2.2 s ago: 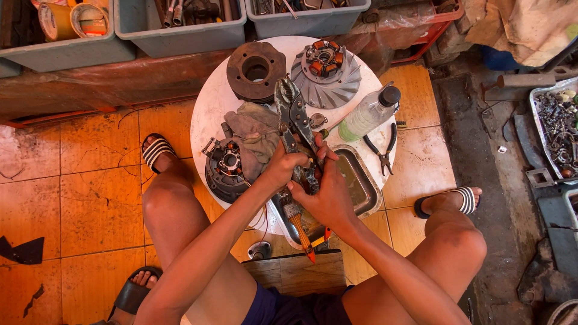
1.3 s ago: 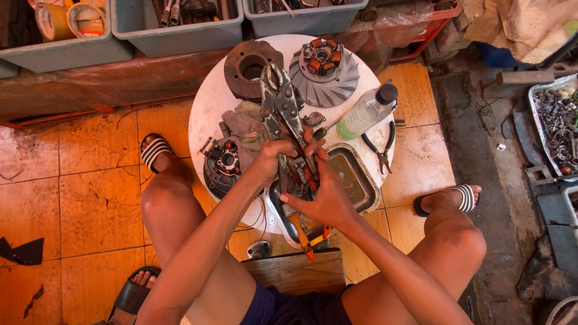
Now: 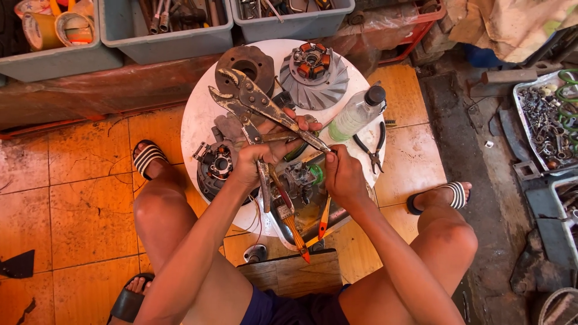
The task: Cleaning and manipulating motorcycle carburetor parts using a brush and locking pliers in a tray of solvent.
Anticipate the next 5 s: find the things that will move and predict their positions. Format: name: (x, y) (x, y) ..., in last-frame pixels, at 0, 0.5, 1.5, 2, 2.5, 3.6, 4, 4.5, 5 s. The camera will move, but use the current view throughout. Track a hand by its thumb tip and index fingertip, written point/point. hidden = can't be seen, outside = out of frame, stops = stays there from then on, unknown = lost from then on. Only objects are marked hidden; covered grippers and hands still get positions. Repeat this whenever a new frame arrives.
metal locking pliers: (264, 120) (267, 121) (262, 118) (268, 117) (264, 121) (268, 129) (271, 129) (274, 128) (282, 129)
left hand: (273, 160)/(299, 111) (280, 158)/(299, 109) (268, 153)/(299, 108) (279, 154)/(303, 110) (273, 154)/(297, 111) (274, 154)/(295, 116) (278, 159)/(299, 121) (289, 162)/(302, 124) (297, 171)/(307, 126)
right hand: (333, 153)/(329, 157) (333, 153)/(329, 173) (334, 146)/(320, 169) (327, 155)/(318, 168) (320, 157)/(327, 148) (332, 154)/(332, 148) (344, 155)/(336, 166) (334, 152)/(334, 173) (280, 204)/(320, 136)

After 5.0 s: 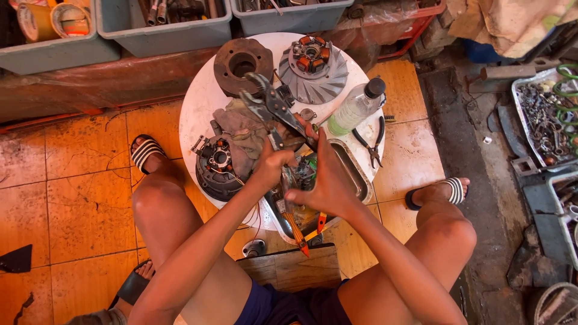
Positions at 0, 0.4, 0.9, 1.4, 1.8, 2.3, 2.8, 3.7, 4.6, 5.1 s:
metal locking pliers: (281, 122) (285, 125) (285, 126) (287, 126) (286, 127) (286, 128) (291, 128) (338, 143) (330, 150) (347, 136)
carburetor with green cap: (305, 172) (305, 172) (305, 172) (305, 172) (305, 172) (305, 172) (305, 172) (305, 172) (301, 163) (293, 150)
left hand: (296, 164)/(306, 119) (296, 159)/(308, 132) (295, 157)/(306, 140) (306, 148)/(311, 141) (299, 156)/(308, 141) (300, 156)/(312, 140) (288, 167)/(307, 131) (313, 179)/(306, 137) (308, 181)/(290, 157) (298, 175)/(283, 137)
right hand: (279, 196)/(319, 129) (279, 185)/(311, 133) (280, 185)/(306, 142) (279, 185)/(303, 146) (279, 188)/(302, 148) (277, 189)/(303, 150) (313, 162)/(313, 150) (328, 203)/(317, 178) (328, 162)/(319, 165) (366, 164)/(319, 153)

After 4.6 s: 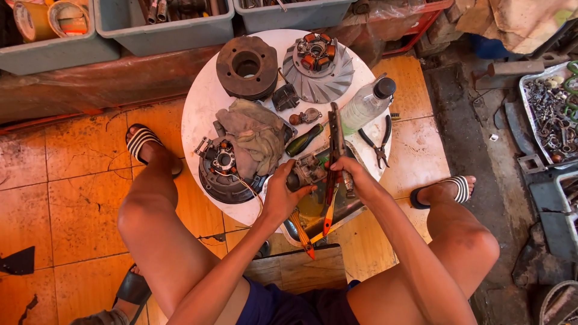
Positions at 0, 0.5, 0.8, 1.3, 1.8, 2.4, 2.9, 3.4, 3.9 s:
metal locking pliers: (336, 152) (355, 138) (354, 142) (349, 159) (357, 164) (345, 182) (353, 167) (337, 165) (327, 188)
carburetor with green cap: (310, 170) (302, 157) (300, 159) (297, 172) (283, 152) (263, 139) (261, 143) (262, 144) (259, 138)
left hand: (313, 184)/(294, 159) (304, 178)/(288, 139) (242, 152)/(281, 130) (287, 150)/(302, 157) (275, 144)/(279, 141) (251, 131)/(255, 129) (245, 134)/(250, 134) (246, 135)/(252, 132) (242, 131)/(248, 126)
right hand: (334, 165)/(325, 167) (375, 168)/(326, 156) (364, 191)/(324, 156) (346, 222)/(325, 162) (344, 223)/(342, 164) (374, 220)/(322, 198) (337, 218)/(337, 188) (339, 223)/(328, 196) (352, 225)/(326, 205)

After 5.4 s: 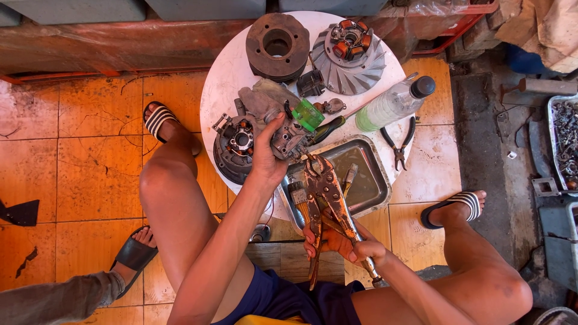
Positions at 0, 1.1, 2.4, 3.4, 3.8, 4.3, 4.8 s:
metal locking pliers: (327, 204) (327, 210) (327, 212) (330, 204) (354, 183) (374, 172) (364, 162)
carburetor with green cap: (294, 132) (300, 133) (301, 134) (297, 126) (276, 111) (292, 111) (290, 111)
left hand: (282, 119)/(277, 114) (297, 120)/(298, 120) (300, 120)/(300, 123) (291, 112)/(294, 114) (277, 97)/(271, 100) (299, 101)/(279, 99) (292, 104)/(272, 85)
right hand: (350, 264)/(315, 208) (346, 263)/(310, 227) (341, 258)/(315, 231) (349, 254)/(316, 224) (373, 251)/(324, 203) (380, 225)/(341, 186) (380, 210)/(331, 170)

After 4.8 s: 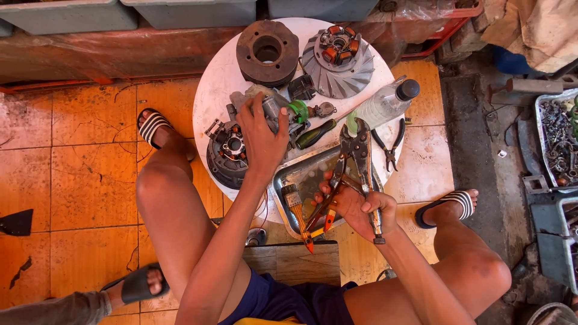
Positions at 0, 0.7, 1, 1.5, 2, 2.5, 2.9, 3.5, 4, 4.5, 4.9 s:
metal locking pliers: (352, 166) (319, 176) (299, 162) (306, 160) (301, 165) (311, 168) (312, 170) (310, 161) (289, 143) stops
left hand: (281, 111)/(262, 92) (319, 145)/(343, 156) (287, 138)/(318, 140) (320, 169)/(333, 151) (320, 164)/(321, 162) (328, 175)/(327, 179) (336, 181)/(333, 184) (326, 174)/(335, 163) (307, 161)/(319, 135) (309, 157)/(314, 133) (311, 166)/(319, 137)
right hand: (368, 213)/(321, 175) (352, 188)/(302, 203) (345, 176)/(332, 202) (346, 176)/(335, 195) (341, 192)/(327, 204) (331, 226)/(299, 219) (309, 237)/(291, 214) (328, 206)/(302, 215) (346, 190)/(333, 215) (341, 187)/(337, 204) (337, 194)/(340, 213)

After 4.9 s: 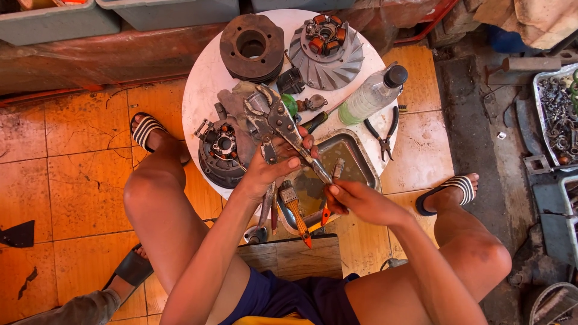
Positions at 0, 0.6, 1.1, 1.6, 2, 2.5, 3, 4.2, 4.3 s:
metal locking pliers: (280, 137) (292, 143) (285, 144) (290, 143) (289, 144) (275, 141) (268, 135) (297, 163) (297, 163)
left hand: (301, 160)/(308, 130) (322, 176)/(322, 140) (319, 161)/(308, 132) (311, 179)/(322, 139) (320, 162)/(314, 134) (295, 139)/(293, 123) (292, 139)/(291, 116) (321, 168)/(320, 167) (322, 166)/(321, 169)
right hand: (331, 187)/(335, 205) (320, 191)/(330, 202) (325, 174)/(330, 181) (314, 216)/(335, 213) (330, 184)/(334, 192) (335, 159)/(331, 182) (333, 170)/(330, 182) (313, 219)/(288, 200) (308, 220)/(289, 198)

